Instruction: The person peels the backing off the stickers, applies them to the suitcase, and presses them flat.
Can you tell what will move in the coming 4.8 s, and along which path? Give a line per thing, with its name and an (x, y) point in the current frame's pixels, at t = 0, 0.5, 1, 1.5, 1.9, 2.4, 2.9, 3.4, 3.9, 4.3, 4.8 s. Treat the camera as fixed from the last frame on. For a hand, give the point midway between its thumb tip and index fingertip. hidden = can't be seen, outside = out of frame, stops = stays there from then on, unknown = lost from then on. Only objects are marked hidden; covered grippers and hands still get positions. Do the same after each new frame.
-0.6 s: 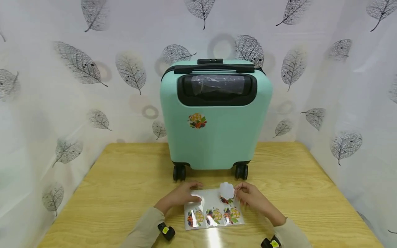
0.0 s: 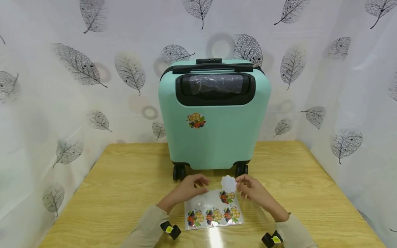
colorful fruit sticker: (229, 184) (224, 181) (222, 181) (221, 181) (219, 180) (216, 180) (218, 179) (219, 178) (218, 179) (219, 178) (220, 176)
left hand: (209, 187) (217, 184) (217, 183) (217, 182) (215, 181) (214, 181) (213, 182) (212, 182) (212, 181) (210, 178) (210, 178)
right hand: (236, 183) (231, 181) (226, 180) (221, 182) (219, 184) (217, 186) (219, 183) (225, 181) stops

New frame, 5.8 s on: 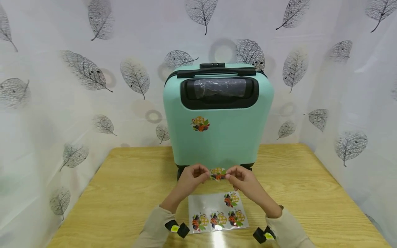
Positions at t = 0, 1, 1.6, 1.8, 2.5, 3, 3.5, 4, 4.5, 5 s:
colorful fruit sticker: (218, 174) (198, 152) (192, 145) stops
left hand: (210, 175) (190, 153) (183, 149) (183, 148) (182, 147) (182, 147) (181, 147) (188, 144) (187, 150) (190, 149)
right hand: (226, 176) (206, 154) (200, 150) (199, 149) (199, 147) (200, 148) (200, 151) (193, 146) (195, 149) (194, 153)

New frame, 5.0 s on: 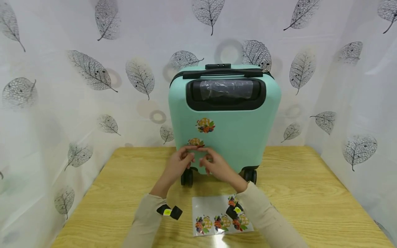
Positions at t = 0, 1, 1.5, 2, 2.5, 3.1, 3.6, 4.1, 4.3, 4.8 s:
left hand: (195, 151) (193, 153) (196, 161) (207, 175) (218, 188) (220, 197) (220, 201) stops
right hand: (198, 154) (200, 153) (199, 161) (215, 171) (229, 186) (232, 200) stops

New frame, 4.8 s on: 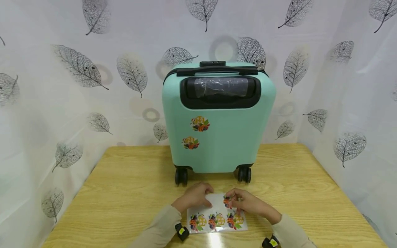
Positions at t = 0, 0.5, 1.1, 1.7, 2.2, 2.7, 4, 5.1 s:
colorful fruit sticker: (230, 201) (230, 201) (230, 203) (230, 204) (229, 203) (228, 195) stops

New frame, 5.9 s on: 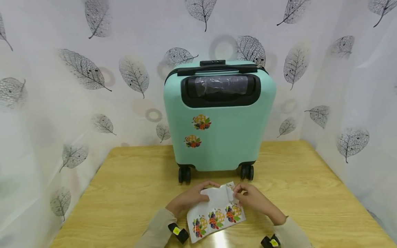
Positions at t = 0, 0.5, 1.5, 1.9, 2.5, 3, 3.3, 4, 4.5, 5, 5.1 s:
colorful fruit sticker: (231, 193) (234, 194) (243, 185) (244, 182) (234, 175) (226, 177) stops
left hand: (215, 194) (213, 197) (207, 197) (210, 191) (218, 179) (221, 179) (221, 179) (220, 180) stops
right hand: (233, 195) (238, 194) (250, 187) (252, 183) (240, 174) (230, 177) (227, 180) (226, 185) (225, 185) (230, 181) (231, 180)

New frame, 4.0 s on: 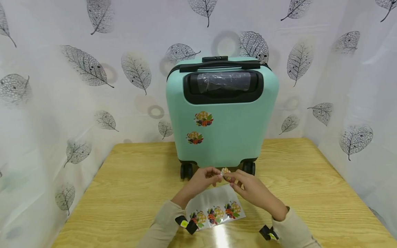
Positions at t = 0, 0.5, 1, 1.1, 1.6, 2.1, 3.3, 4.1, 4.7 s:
colorful fruit sticker: (226, 174) (227, 175) (226, 175) (227, 175) (226, 175) (227, 174) (228, 166) (226, 146) (224, 139)
left hand: (222, 177) (221, 177) (220, 177) (219, 177) (219, 177) (220, 175) (220, 168) (219, 151) (217, 146)
right hand: (227, 181) (226, 182) (232, 178) (233, 177) (236, 179) (236, 178) (237, 169) (234, 151) (231, 146)

